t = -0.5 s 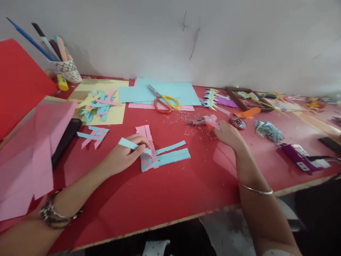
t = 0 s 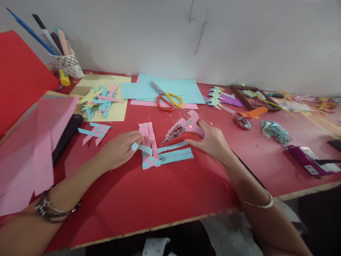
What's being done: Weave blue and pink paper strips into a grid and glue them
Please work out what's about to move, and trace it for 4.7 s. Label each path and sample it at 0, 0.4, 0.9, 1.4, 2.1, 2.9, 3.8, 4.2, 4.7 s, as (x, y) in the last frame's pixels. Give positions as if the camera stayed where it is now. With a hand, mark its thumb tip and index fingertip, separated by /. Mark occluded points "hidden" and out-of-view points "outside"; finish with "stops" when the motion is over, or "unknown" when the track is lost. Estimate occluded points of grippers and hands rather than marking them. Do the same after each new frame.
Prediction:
pink hot glue gun: (186, 124) (180, 131) (181, 130) (186, 128) (199, 126) (216, 121) (227, 123) stops
left hand: (141, 140)/(139, 149) (142, 140)/(141, 148) (142, 139)/(141, 148) (141, 140)/(142, 148) (142, 141)/(144, 147) (142, 141)/(144, 148) (157, 154)/(160, 142) (155, 154)/(155, 146) (154, 154)/(156, 147)
right hand: (186, 139)/(193, 129) (180, 143)/(185, 133) (189, 140)/(188, 134) (195, 138)/(194, 135) (209, 136)/(207, 135) (219, 132)/(223, 131) (183, 139)/(179, 133) (187, 140)/(184, 136) (177, 149)/(175, 148)

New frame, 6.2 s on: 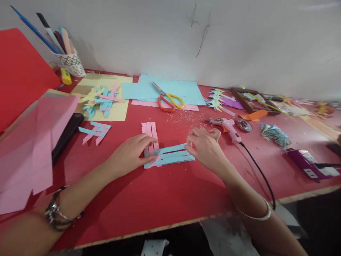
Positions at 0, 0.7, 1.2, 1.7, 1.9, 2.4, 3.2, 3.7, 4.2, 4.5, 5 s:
woven blue and pink paper strips: (159, 153) (158, 153) (159, 153) (159, 153) (159, 152) (161, 152) (162, 137) stops
left hand: (156, 155)/(156, 146) (156, 154)/(156, 146) (155, 154)/(156, 145) (159, 161)/(157, 148) (158, 161)/(158, 148) (159, 159)/(157, 142) (162, 145)/(160, 145) (162, 146)/(164, 148) (162, 146)/(162, 148) (164, 146)/(164, 146) (164, 146)/(163, 145)
right hand: (188, 144)/(191, 149) (190, 141)/(189, 148) (195, 140)/(192, 145) (171, 154)/(165, 147) (170, 154)/(165, 151) (165, 153)/(170, 153) (169, 147)/(169, 155) (168, 147)/(168, 153) (169, 148)/(172, 150) stops

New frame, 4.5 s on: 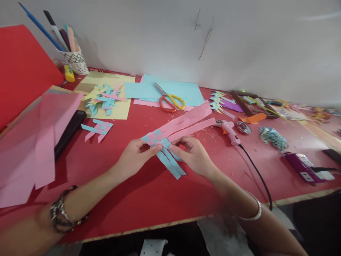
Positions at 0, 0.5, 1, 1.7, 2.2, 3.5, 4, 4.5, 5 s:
woven blue and pink paper strips: (166, 137) (166, 137) (168, 141) (167, 143) (168, 144) (162, 138) (154, 131) (148, 124) (153, 130)
left hand: (166, 145)/(165, 145) (166, 145)/(165, 144) (168, 149)/(167, 145) (166, 148)/(162, 149) (169, 150)/(165, 151) (156, 139)/(150, 153) (149, 134)/(147, 141) (149, 131)/(145, 127) (154, 137)/(150, 127)
right hand: (170, 146)/(171, 150) (171, 146)/(172, 149) (169, 146)/(168, 151) (171, 144)/(167, 147) (172, 143)/(168, 147) (169, 149)/(170, 157) (176, 142)/(175, 153) (185, 137)/(185, 140) (182, 136)/(182, 136)

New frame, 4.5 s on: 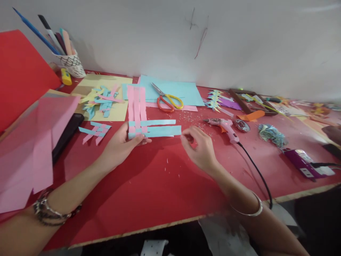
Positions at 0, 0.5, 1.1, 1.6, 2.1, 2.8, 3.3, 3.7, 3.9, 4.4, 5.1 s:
woven blue and pink paper strips: (145, 124) (151, 131) (157, 138) (156, 140) (155, 146) (162, 151) (162, 159) (159, 148) (153, 139) stops
pink hot glue gun: (226, 125) (226, 125) (226, 125) (226, 125) (226, 125) (226, 125) (226, 125) (227, 123) (228, 113) (186, 123) (179, 127)
left hand: (146, 132)/(143, 128) (152, 138)/(147, 128) (149, 149)/(154, 148) (153, 156)/(155, 149) (159, 160)/(152, 157) (165, 170)/(168, 164) (158, 176)/(155, 180) (153, 157)/(152, 161) (149, 148)/(148, 151) stops
right hand: (183, 136)/(183, 140) (180, 135)/(180, 136) (187, 136)/(184, 130) (189, 133)/(184, 132) (181, 143)/(182, 145) (182, 142)/(184, 145) (210, 122)/(207, 123) (227, 128)/(227, 127) (227, 122)/(228, 119) (185, 136)/(190, 127) (183, 138)/(184, 127)

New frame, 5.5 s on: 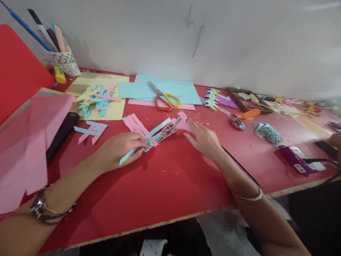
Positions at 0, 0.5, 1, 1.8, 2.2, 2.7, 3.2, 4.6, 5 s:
woven blue and pink paper strips: (149, 136) (149, 136) (149, 136) (149, 137) (149, 137) (152, 143) stops
pink hot glue gun: (180, 124) (186, 120) (195, 117) (205, 115) (217, 120) stops
left hand: (143, 148)/(148, 150) (143, 147)/(148, 150) (143, 148)/(148, 151) (143, 148)/(147, 150) (147, 148)/(153, 147) (157, 155)/(159, 156) (152, 152)/(151, 147) (151, 155)/(151, 152) (153, 155)/(151, 152)
right hand: (185, 133)/(184, 123) (193, 129)/(191, 120) (200, 125)/(199, 118) (208, 124)/(209, 116) (211, 120)/(217, 117) (165, 148)/(164, 153) (181, 133)/(176, 135) (165, 155)/(158, 149) (172, 146)/(169, 142)

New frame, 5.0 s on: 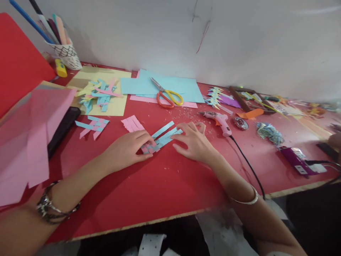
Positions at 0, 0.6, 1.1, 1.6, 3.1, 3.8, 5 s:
woven blue and pink paper strips: (153, 139) (154, 139) (154, 139) (151, 138) (160, 140) (150, 132) (108, 100)
left hand: (154, 152)/(152, 149) (152, 153)/(151, 148) (152, 152)/(150, 143) (147, 147)/(141, 121) (155, 147)/(147, 131) (150, 135)/(143, 142) (114, 103)/(111, 112)
right hand: (174, 143)/(171, 140) (182, 135)/(180, 132) (187, 133)/(183, 132) (176, 144)/(170, 140) (177, 134)/(174, 139) (179, 131)/(177, 137) unknown

